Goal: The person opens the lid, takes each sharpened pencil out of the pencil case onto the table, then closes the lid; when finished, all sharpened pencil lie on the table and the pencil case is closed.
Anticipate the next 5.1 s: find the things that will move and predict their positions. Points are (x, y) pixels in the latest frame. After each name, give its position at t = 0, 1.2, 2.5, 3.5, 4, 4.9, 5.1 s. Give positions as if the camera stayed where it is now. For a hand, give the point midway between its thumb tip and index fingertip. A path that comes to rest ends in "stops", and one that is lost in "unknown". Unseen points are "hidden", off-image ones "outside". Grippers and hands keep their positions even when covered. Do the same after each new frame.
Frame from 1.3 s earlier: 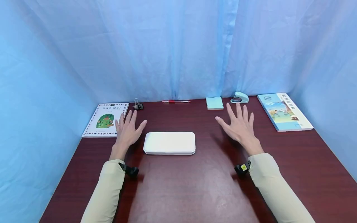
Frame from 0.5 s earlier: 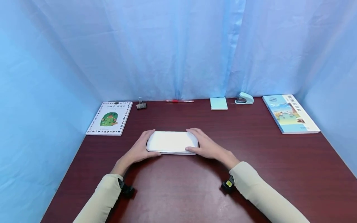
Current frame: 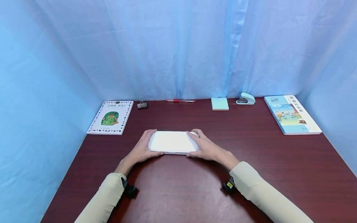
white pencil case: (173, 142) (174, 141) (175, 134) stops
dark blue striped pencil: hidden hidden hidden (173, 139) (213, 134) (227, 132) (228, 133)
right hand: (189, 142) (189, 142) (191, 132) (190, 139) (224, 134) (240, 132) (236, 129)

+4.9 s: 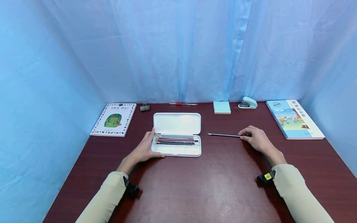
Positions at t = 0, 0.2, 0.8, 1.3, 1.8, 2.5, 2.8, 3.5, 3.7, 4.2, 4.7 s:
red striped pencil: hidden hidden hidden (176, 141) (178, 142) (230, 142) (233, 143) stops
right hand: (242, 136) (239, 133) (192, 140) (189, 144) (195, 141) (244, 143) (246, 142) (221, 136) (201, 139) (188, 142) (189, 143)

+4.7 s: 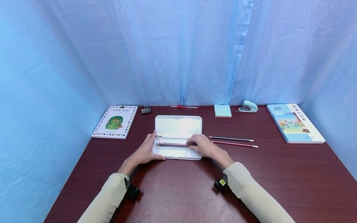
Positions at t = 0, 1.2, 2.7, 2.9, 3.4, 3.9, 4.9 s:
black striped pencil: (177, 146) (221, 147) (241, 157) stops
dark blue striped pencil: hidden hidden hidden hidden (177, 146) (178, 145) (236, 155)
right hand: (190, 146) (234, 146) (211, 143) (197, 145) (191, 147) (194, 145) (250, 156)

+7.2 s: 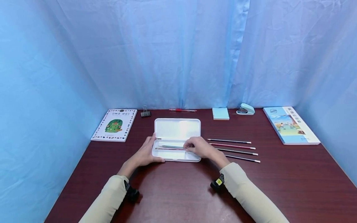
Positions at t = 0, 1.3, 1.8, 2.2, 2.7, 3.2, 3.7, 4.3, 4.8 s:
pink and black pencil: (177, 149) (241, 167) (242, 167) (243, 170) stops
red pencil with white eraser: hidden (177, 149) (177, 149) (177, 149) (177, 149) (178, 149) (198, 149) (238, 172) (241, 173)
right hand: (188, 149) (249, 165) (248, 164) (225, 153) (191, 148) (190, 148) (213, 150) (251, 171) (254, 172)

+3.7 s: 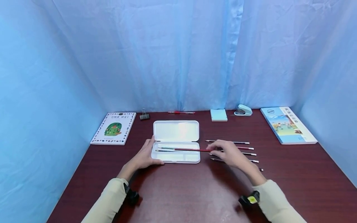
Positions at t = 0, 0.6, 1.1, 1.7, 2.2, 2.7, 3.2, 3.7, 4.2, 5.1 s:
red pencil with white eraser: (196, 150) (235, 171) (238, 172) (235, 172) stops
light green pencil: (176, 148) (176, 148) (176, 148) (176, 148) (176, 148) (176, 149) (178, 150) (192, 148) (226, 161) (242, 179)
right hand: (211, 150) (249, 171) (253, 172) (240, 162) (194, 150) (186, 148) (187, 149) (201, 148) (236, 161) (251, 179)

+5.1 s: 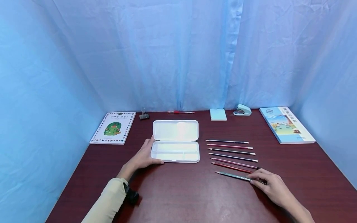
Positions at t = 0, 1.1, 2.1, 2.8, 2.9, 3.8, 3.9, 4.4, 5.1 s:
blue and white pencil: hidden hidden (176, 150) (199, 150) (212, 155) (242, 186) (242, 186) (242, 187) (223, 182)
right hand: (250, 178) (210, 156) (184, 149) (208, 150) (220, 156) (251, 186) (251, 187) (250, 184) (204, 133)

